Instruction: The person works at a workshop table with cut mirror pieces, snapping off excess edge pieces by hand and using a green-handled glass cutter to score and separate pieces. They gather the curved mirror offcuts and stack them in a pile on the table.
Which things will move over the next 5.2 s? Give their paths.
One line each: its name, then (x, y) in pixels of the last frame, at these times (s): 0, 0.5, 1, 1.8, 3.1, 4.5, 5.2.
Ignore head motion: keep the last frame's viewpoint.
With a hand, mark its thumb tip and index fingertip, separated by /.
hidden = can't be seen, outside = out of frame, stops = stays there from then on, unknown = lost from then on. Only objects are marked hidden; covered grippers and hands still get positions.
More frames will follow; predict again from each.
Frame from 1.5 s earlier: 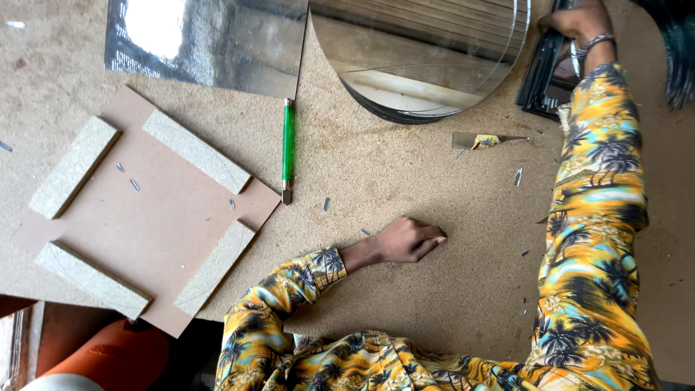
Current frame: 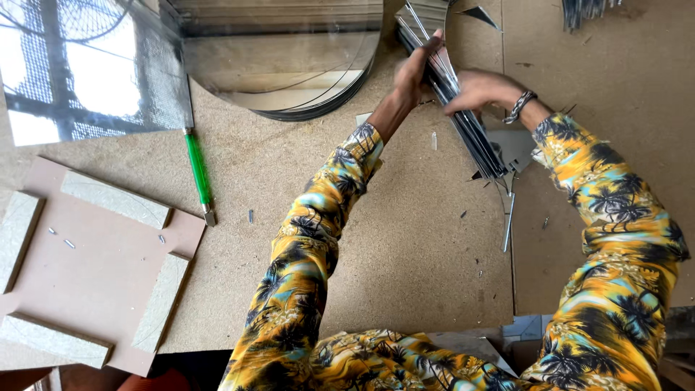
stack of curved mirror offcuts: (454, 96) (449, 129) (401, 207) (427, 222) (445, 224) (428, 232) (412, 292)
left hand: (446, 20)/(449, 38) (424, 77)/(413, 80) (379, 198)/(376, 174) (381, 220)/(381, 182) (340, 227)/(322, 154) (353, 218)/(344, 173) (378, 243)/(380, 201)
right hand: (442, 113)/(462, 113) (428, 146)/(436, 144) (411, 227)/(418, 201) (496, 218)/(501, 198) (502, 249)/(525, 214) (483, 257)/(507, 223) (511, 303)/(502, 306)

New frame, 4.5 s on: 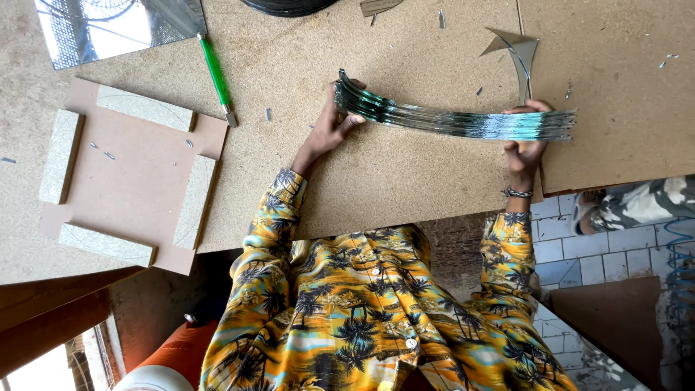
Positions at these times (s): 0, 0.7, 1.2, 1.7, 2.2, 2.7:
stack of curved mirror offcuts: (445, 122) (435, 187) (446, 221) (443, 201) (410, 154) (382, 140)
short stack of curved mirror offcuts: hidden hidden hidden hidden (547, 245) (443, 246)
left hand: (368, 118)/(354, 74) (394, 127)/(393, 89) unknown
right hand: (505, 136)/(528, 101) (540, 188)/(531, 197) (518, 247)/(503, 238) (514, 211)/(493, 201) (585, 227)/(569, 229) (477, 253)/(463, 247)

